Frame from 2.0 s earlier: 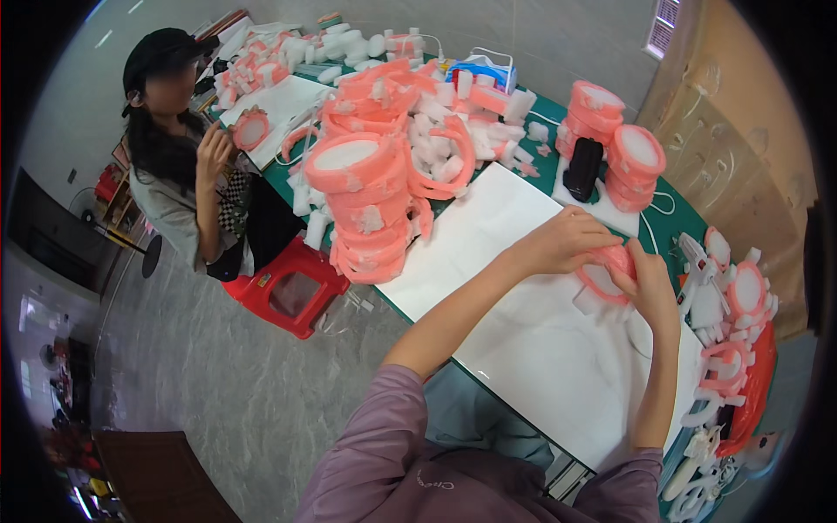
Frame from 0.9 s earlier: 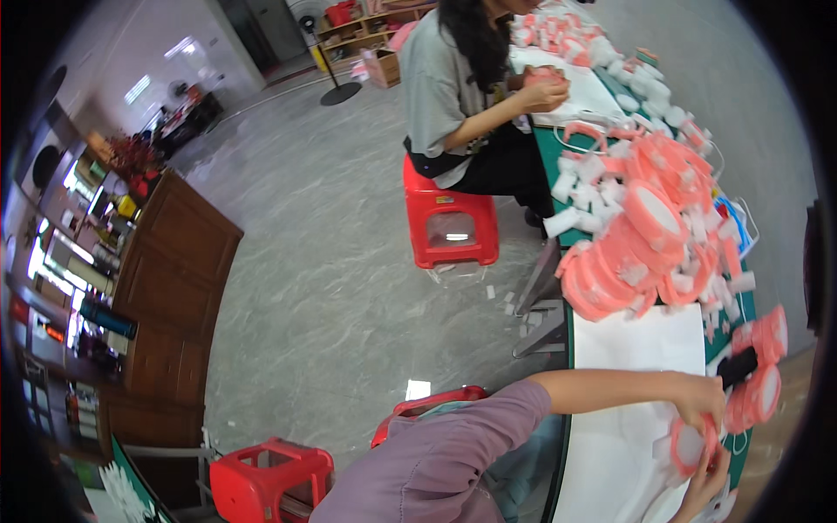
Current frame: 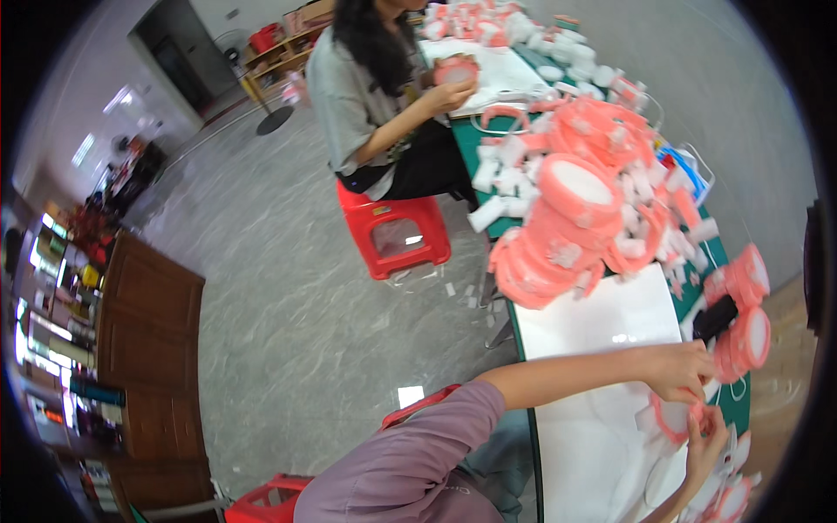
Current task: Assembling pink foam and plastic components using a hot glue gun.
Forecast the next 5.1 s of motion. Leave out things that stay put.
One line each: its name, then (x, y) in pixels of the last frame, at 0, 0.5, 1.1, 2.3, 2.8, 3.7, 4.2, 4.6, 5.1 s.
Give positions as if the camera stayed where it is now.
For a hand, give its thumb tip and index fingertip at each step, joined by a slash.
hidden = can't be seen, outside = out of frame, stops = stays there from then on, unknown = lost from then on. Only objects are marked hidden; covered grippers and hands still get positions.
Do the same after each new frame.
right hand: (691, 418)/(699, 413) (685, 422)/(702, 419) (676, 427)/(694, 426) (672, 427)/(689, 423) (673, 425)/(690, 423) (672, 423)/(689, 422) (676, 424)/(694, 421) (679, 416)/(694, 412) (673, 425)/(690, 419)

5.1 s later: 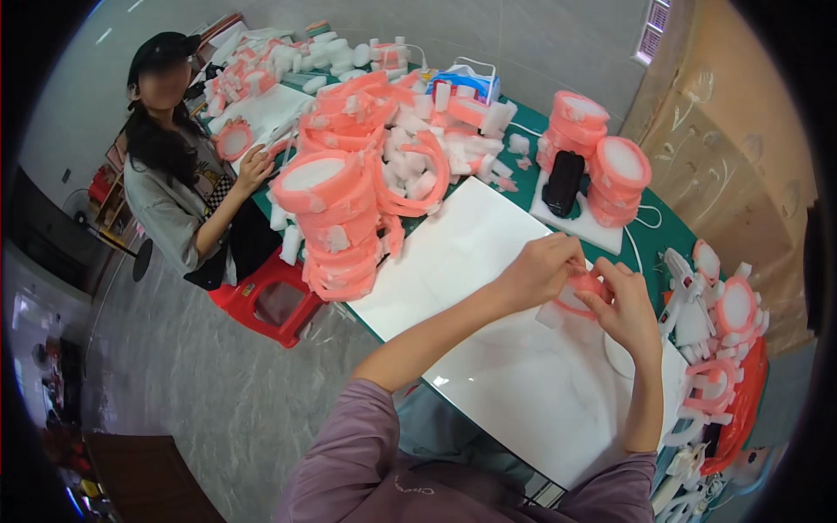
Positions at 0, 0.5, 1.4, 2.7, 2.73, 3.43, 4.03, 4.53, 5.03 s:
pink foam ring with white centre and tabs: (578, 294) (571, 283) (567, 283) (570, 276) (571, 277) (564, 259) (562, 263) (555, 261) (550, 259)
white hot glue gun: (680, 282) (680, 282) (680, 282) (680, 282) (680, 282) (680, 282) (683, 276) (707, 277) (621, 304)
small pink foam piece: (578, 275) (548, 219) (463, 72) hidden hidden hidden hidden hidden hidden
left hand: (575, 268)/(574, 265) (554, 221)/(560, 209) (485, 82)/(494, 67) (545, 224)/(552, 217) (545, 230)/(553, 221) (544, 250)/(547, 230) (552, 258)/(549, 241) (550, 260)/(544, 243) (539, 258)/(530, 238)
right hand: (579, 299)/(595, 281) (580, 292)/(599, 278) (574, 296)/(585, 282) (578, 279)/(591, 266) (578, 280)/(591, 267) (666, 338)/(673, 339) (665, 298)/(680, 291) (682, 293)/(692, 278) (595, 324)/(600, 313)

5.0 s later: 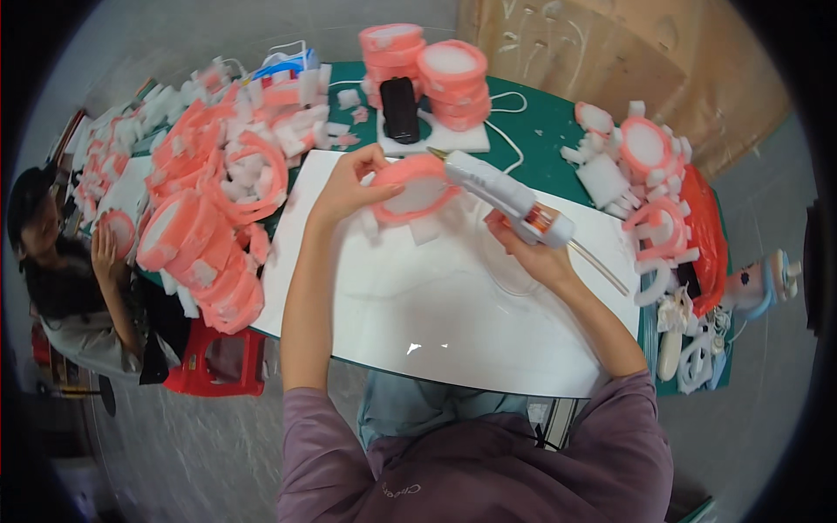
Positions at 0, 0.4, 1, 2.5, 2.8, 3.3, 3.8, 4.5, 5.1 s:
pink foam ring with white centre and tabs: (413, 188) (414, 193) (414, 195) (419, 188) (421, 181) (416, 192) (422, 194) (437, 195) (433, 193)
white hot glue gun: (507, 196) (497, 204) (494, 207) (568, 133) (569, 136) (562, 145) stops
left hand: (401, 193)/(384, 178) (403, 199)/(386, 182) (405, 200)/(385, 183) (408, 188)/(391, 176) (412, 180)/(394, 169) (400, 194)/(383, 181) (410, 194)/(393, 181) (430, 193)/(416, 182) (428, 193)/(412, 180)
right hand: (490, 229)/(492, 216) (487, 237)/(489, 221) (484, 239)/(489, 226) (562, 152)/(563, 148) (558, 149)/(567, 151) (549, 165)/(561, 159) (564, 199)/(581, 186) (268, 188)/(263, 177) (253, 173)/(258, 164)

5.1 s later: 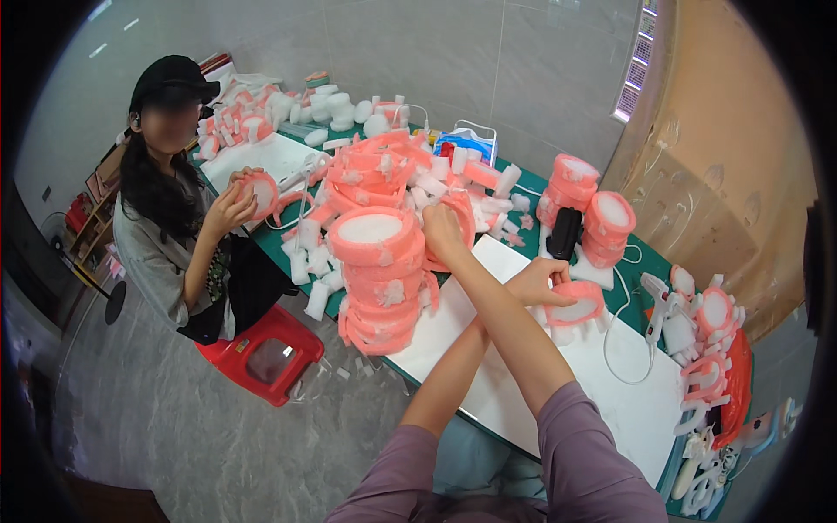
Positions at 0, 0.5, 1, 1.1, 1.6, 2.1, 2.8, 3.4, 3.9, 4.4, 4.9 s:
pink foam ring with white centre and tabs: (573, 305) (575, 297) (567, 298) (566, 296) (563, 292) (563, 293) (560, 293) (565, 297) (569, 293) (566, 293) (561, 290)
small white foam piece: hidden (434, 152) (601, 201) (601, 218) (588, 261) (577, 265) (571, 264) (576, 281) (581, 283) (578, 283) (573, 280)
left hand: (570, 304)/(560, 289) (566, 297)/(556, 285) (560, 297)/(551, 282) (560, 296)/(550, 282) (560, 288)/(547, 276) (562, 288)/(547, 276) (561, 285)/(546, 275) (561, 291)/(570, 261) (564, 295)/(576, 270) (563, 293)/(573, 269) (560, 285)/(570, 261)
right hand: (417, 220)/(423, 214) (437, 153)/(434, 151) (613, 202)/(603, 188) (615, 216)/(606, 202) (590, 274)/(598, 261) (578, 282)/(583, 269) (575, 281)/(577, 269) (584, 296)/(579, 272) (593, 295)/(583, 272) (592, 289)/(584, 267) (587, 289)/(572, 269)

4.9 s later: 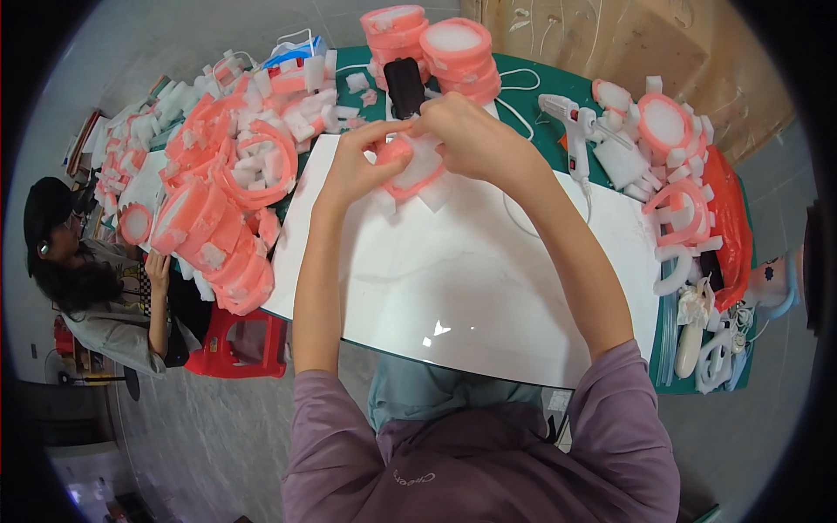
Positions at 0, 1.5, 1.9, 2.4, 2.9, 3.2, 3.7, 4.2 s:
small white foam piece: (424, 146) (431, 139) (431, 137) (424, 139) (437, 133) (437, 134) (431, 132) (416, 132)
left hand: (407, 159)/(411, 126) (413, 162)/(413, 127) (419, 163)/(421, 126) (412, 164)/(411, 131) (427, 159)/(428, 125) (424, 162)/(426, 128) (420, 161)/(420, 129) (410, 163)/(410, 124)
right hand: (447, 149)/(414, 135) (553, 509)/(541, 498) (580, 506)/(564, 494) (590, 503)/(568, 488) (643, 500)/(616, 501) (672, 442)/(634, 433) (472, 427)/(506, 431) (481, 410)/(512, 427)

